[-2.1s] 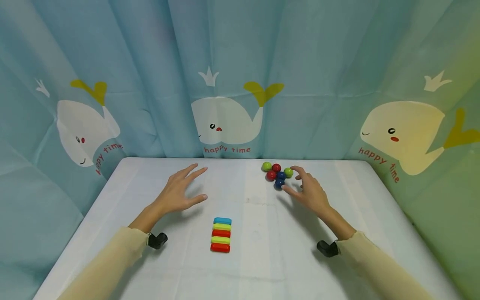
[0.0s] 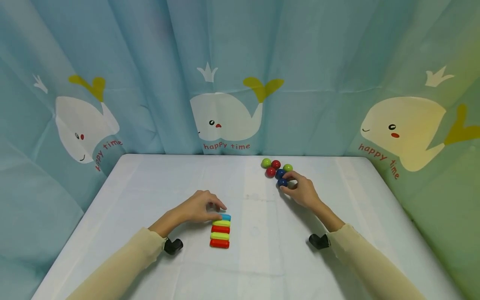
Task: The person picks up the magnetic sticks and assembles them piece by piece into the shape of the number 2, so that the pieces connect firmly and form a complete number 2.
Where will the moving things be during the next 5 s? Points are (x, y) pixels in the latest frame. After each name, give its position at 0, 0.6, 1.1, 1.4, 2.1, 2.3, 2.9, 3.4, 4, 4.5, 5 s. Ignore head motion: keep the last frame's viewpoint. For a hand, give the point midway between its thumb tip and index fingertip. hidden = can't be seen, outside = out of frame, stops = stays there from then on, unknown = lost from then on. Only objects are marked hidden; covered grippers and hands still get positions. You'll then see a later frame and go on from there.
light blue magnetic stick: (223, 217) (224, 215) (224, 213) (230, 201) (253, 186) (257, 185) (261, 186) (264, 188) (264, 188) (266, 188) (270, 190)
left hand: (233, 215) (233, 216) (234, 214) (240, 203) (263, 188) (267, 186) (271, 187) (273, 189) (273, 189) (274, 187) (279, 170)

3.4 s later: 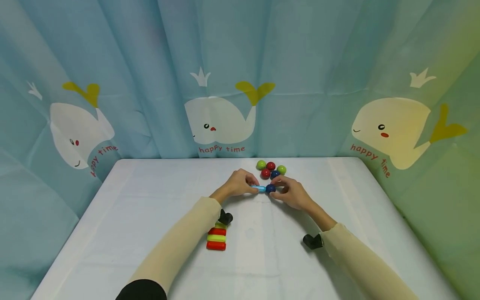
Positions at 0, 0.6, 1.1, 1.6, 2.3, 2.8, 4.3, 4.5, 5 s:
red magnetic ball: (265, 173) (265, 173) (265, 173) (265, 173) (267, 173) (263, 175) (255, 189) (254, 189) (240, 188)
left hand: (268, 189) (268, 189) (269, 188) (274, 171) (278, 173) (275, 175) (265, 189) (264, 189) (251, 188)

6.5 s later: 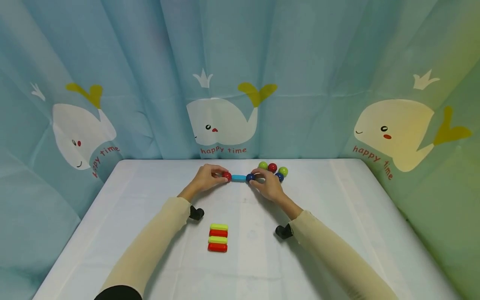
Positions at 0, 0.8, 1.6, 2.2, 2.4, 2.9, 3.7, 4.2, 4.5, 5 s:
yellow magnetic stick: (219, 227) (219, 227) (219, 227) (219, 227) (219, 227) (218, 224) (221, 223) (233, 211) (244, 203) (255, 198)
right hand: (260, 177) (260, 177) (244, 193) (227, 218) (225, 224) (226, 225) (229, 224) (241, 210) (252, 201) (263, 195)

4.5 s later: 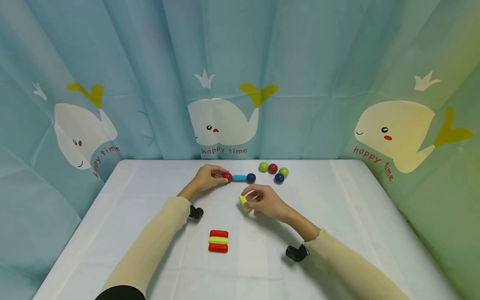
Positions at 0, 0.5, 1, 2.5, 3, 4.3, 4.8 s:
yellow magnetic stick: (245, 203) (256, 199) (254, 190) stops
right hand: (252, 201) (264, 196) (263, 187) (260, 185) (261, 186) (262, 187) (274, 181)

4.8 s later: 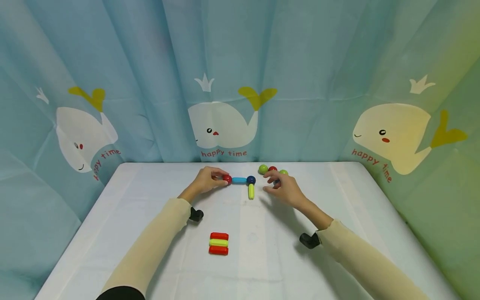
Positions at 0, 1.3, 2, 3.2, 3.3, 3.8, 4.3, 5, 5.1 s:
dark blue magnetic ball: hidden (279, 180) (278, 180) (265, 197) (263, 199) (257, 203) stops
left hand: (237, 179) (237, 179) (237, 180) (237, 179) (237, 179) (237, 179) (237, 178) (257, 182) (260, 184)
right hand: (273, 183) (288, 179) (288, 180) (275, 198) (273, 200) (267, 204) stops

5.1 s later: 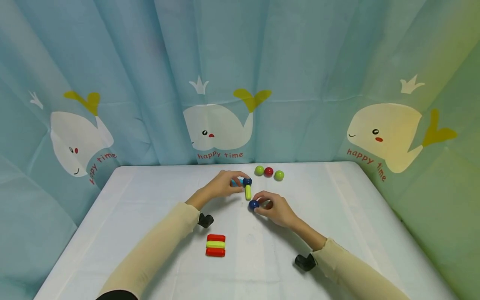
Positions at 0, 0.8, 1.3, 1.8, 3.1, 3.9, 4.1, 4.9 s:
left hand: (256, 185) (260, 195) (260, 195) (260, 194) (259, 193) (251, 189) (239, 190) (226, 212)

